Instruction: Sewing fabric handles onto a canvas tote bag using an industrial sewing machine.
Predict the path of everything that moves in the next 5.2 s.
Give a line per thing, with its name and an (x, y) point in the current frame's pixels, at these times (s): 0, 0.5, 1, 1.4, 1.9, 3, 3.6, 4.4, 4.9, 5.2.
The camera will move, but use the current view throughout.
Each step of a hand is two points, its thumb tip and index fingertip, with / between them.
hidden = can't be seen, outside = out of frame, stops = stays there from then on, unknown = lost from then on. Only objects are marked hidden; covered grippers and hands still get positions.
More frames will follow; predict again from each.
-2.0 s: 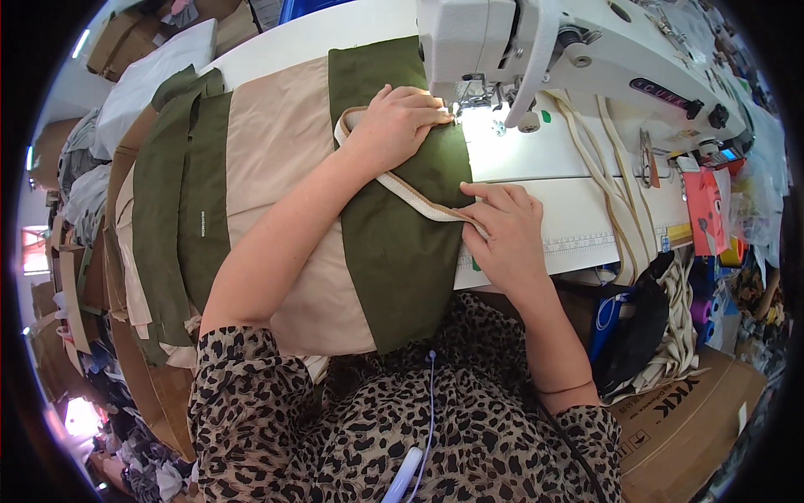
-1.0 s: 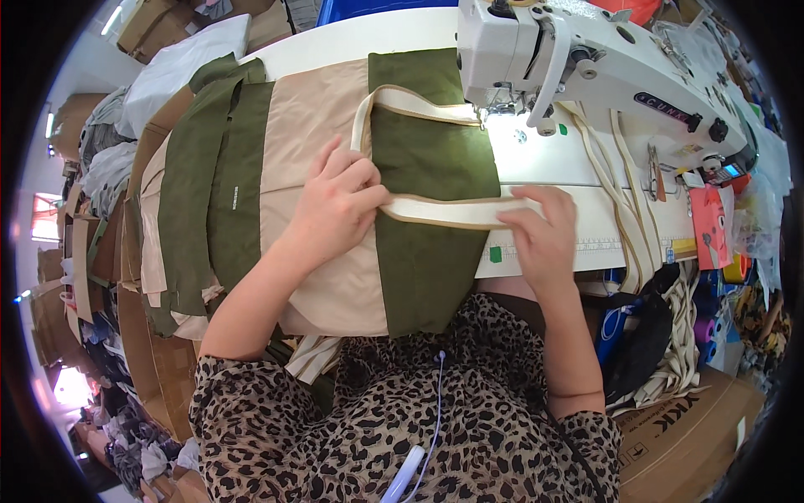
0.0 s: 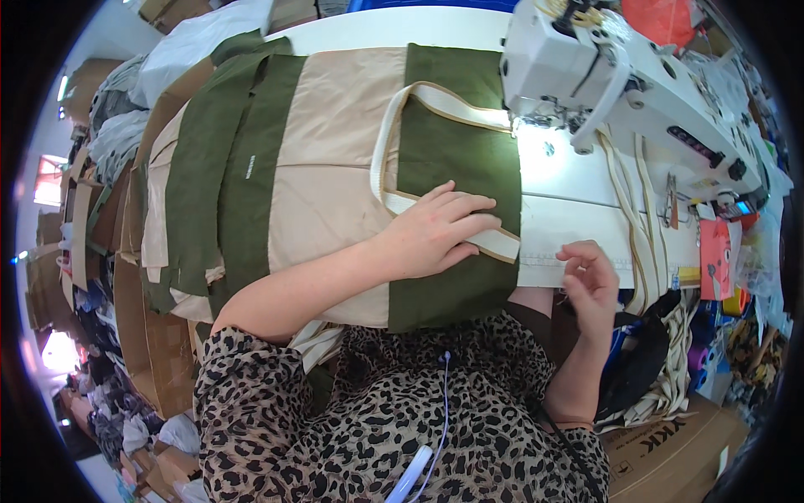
green and beige bag panel: (371, 174) (371, 174) (371, 180) (375, 173) (375, 174) (376, 135) (373, 137) (379, 123) stops
cream strap with tan edges: (378, 163) (373, 163) (372, 167) (374, 151) (380, 151) (377, 104) (377, 104) (381, 86) stops
left hand: (471, 251)/(492, 226) (472, 246)/(497, 229) (488, 255)/(507, 228) (480, 243)/(504, 229) (478, 246)/(510, 231) (477, 185)/(496, 177) (478, 189)/(498, 182) (480, 165)/(498, 160) stops
right hand: (556, 284)/(558, 249) (521, 289)/(509, 265) (524, 288)/(512, 265) (515, 292)/(507, 270) (514, 294)/(507, 272) (506, 247)/(504, 233) (507, 254)/(505, 240) (511, 244)/(507, 218) (513, 243)/(505, 215) (511, 246)/(506, 225)

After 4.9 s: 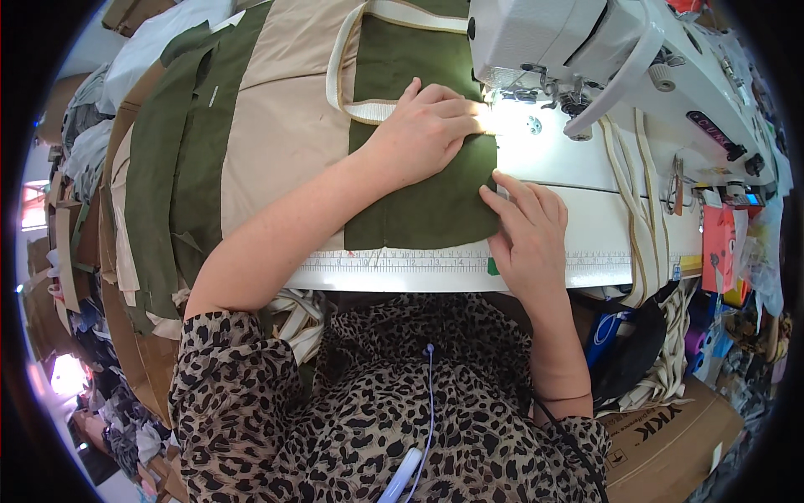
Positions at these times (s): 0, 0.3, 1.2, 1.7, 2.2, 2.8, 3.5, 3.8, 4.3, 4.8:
green and beige bag panel: (333, 107) (335, 101) (359, 106) (362, 95) (315, 138) (276, 207) (206, 352) (198, 374) (251, 369) (237, 386)
cream strap with tan edges: (335, 60) (336, 61) (347, 42) (348, 40) (319, 96) (321, 173) (468, 243) (290, 293) (310, 281) (307, 293)
left hand: (459, 133)/(475, 126) (459, 139)/(477, 132) (457, 105)/(477, 99) (457, 115)/(473, 108) (438, 172)/(456, 164) (229, 155)/(200, 139) (211, 248)/(193, 223) (182, 408)/(176, 397) (237, 396)/(235, 395) (204, 263)/(171, 247)
right hand: (497, 229)/(488, 198) (495, 233)/(489, 210) (499, 197)/(494, 180) (497, 199)/(495, 183) (478, 254)/(476, 245) (382, 269)/(372, 211) (511, 296)/(522, 273) (336, 324)/(312, 283) (324, 276)/(316, 262) (348, 295)/(341, 282)

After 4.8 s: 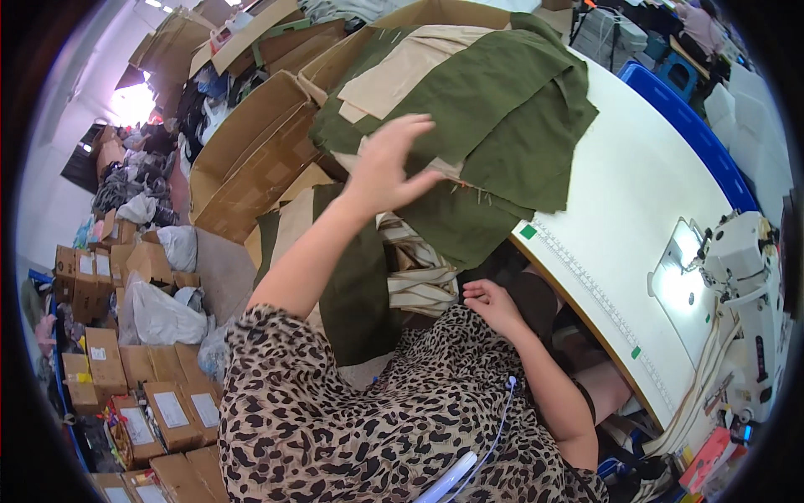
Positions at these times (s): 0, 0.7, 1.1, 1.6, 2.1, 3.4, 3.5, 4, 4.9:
green and beige bag panel: (477, 107) (547, 152) (587, 198) (585, 192) (585, 192) (563, 200) (568, 206) (572, 224) (577, 222)
cream strap with tan edges: hidden (697, 391) (704, 390) (620, 353) (657, 350) (576, 267) (573, 277) (570, 303) (574, 304)
left hand: (424, 168)/(417, 128) (552, 298)/(557, 282) (609, 335)/(621, 324) (654, 364)/(670, 324) (634, 291)/(635, 290) (640, 219)/(644, 210) (640, 233)/(650, 230) (634, 268)/(645, 267) (642, 270)/(649, 266)
right hand: (464, 301)/(465, 288) (627, 374)/(641, 359) (698, 378)/(704, 378) (563, 418)/(576, 394) (664, 386)/(686, 363) (575, 346)/(582, 330) (570, 360)/(576, 338) (585, 363)/(590, 342) (580, 365)/(588, 345)

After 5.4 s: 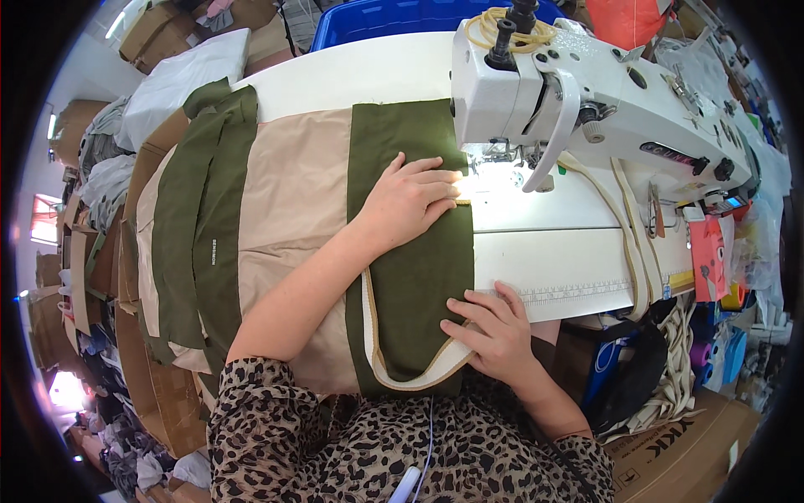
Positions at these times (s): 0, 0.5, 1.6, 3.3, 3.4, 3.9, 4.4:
green and beige bag panel: (333, 245) (343, 238) stops
cream strap with tan edges: (372, 333) (377, 332) (379, 325) (387, 277) (387, 279) (336, 210) (333, 213)
left hand: (448, 205)/(452, 195) (460, 205)/(464, 192) (458, 193)/(470, 186) (351, 195)/(375, 167) (361, 283)/(393, 261) (351, 274)/(357, 257) (454, 280)/(471, 270)
right hand: (462, 338)/(449, 325) (460, 338)/(452, 325) (468, 330)/(459, 316) (484, 300)/(475, 287) (490, 299)/(485, 287) (497, 279)/(484, 265) (514, 322)/(497, 295)

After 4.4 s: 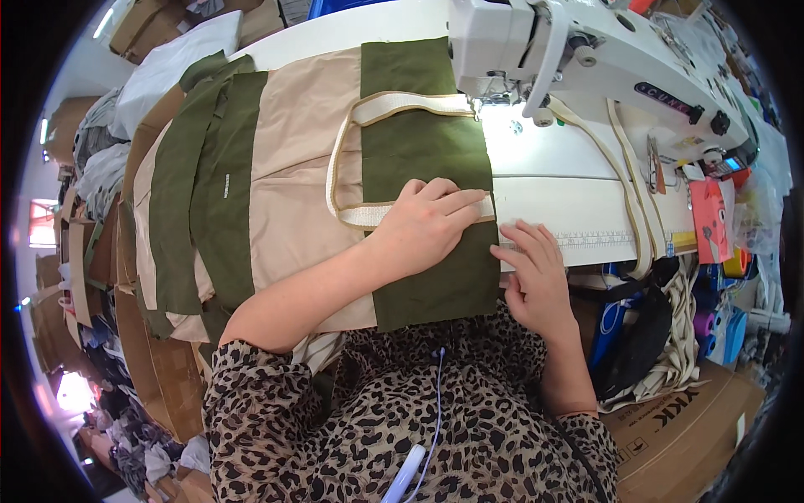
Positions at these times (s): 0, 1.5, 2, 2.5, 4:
green and beige bag panel: (345, 182) (343, 139) (344, 139) (344, 139) (350, 120)
cream strap with tan edges: (333, 163) (331, 115) (332, 113) (331, 112) (341, 86)
left hand: (457, 229)/(474, 217) (447, 171)/(467, 162) (448, 172)/(470, 161) (446, 175)/(467, 163) (447, 142)/(465, 134)
right hand: (520, 273)/(501, 243) (489, 236)/(481, 218) (489, 235)/(483, 219) (489, 239)/(481, 221) (493, 222)/(485, 206)

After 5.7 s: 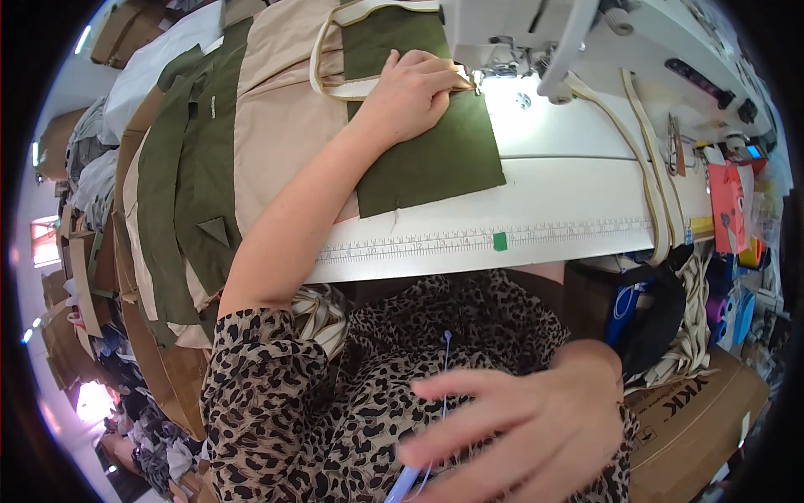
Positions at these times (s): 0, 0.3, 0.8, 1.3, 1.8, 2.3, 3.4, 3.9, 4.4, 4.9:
green and beige bag panel: (333, 107) (321, 136) (298, 184) (315, 209) (288, 231) (302, 242) (268, 387) (270, 380) (270, 380) hidden
cream strap with tan edges: (315, 53) (301, 81) (272, 180) (287, 216) (460, 192) (479, 225) (300, 311) (293, 327) (293, 327) hidden
green and beige bag panel: hidden hidden hidden hidden hidden hidden (215, 183) (215, 183) (209, 185) (314, 200)
left hand: (440, 90)/(459, 84) (429, 112)/(451, 104) (432, 208)/(458, 193) (214, 204)/(196, 186) (237, 203)/(200, 189) (252, 198)/(232, 181) (259, 420)/(248, 414) (188, 320)/(165, 312) (169, 183)/(165, 169) (428, 233)/(426, 212)
right hand: outside outside (409, 376)/(372, 346) (400, 282)/(392, 221) (511, 239)/(509, 183) (541, 235)/(517, 187) (322, 293)/(332, 289) (346, 318)/(341, 305) (382, 324)/(358, 306) (464, 279)/(430, 251)

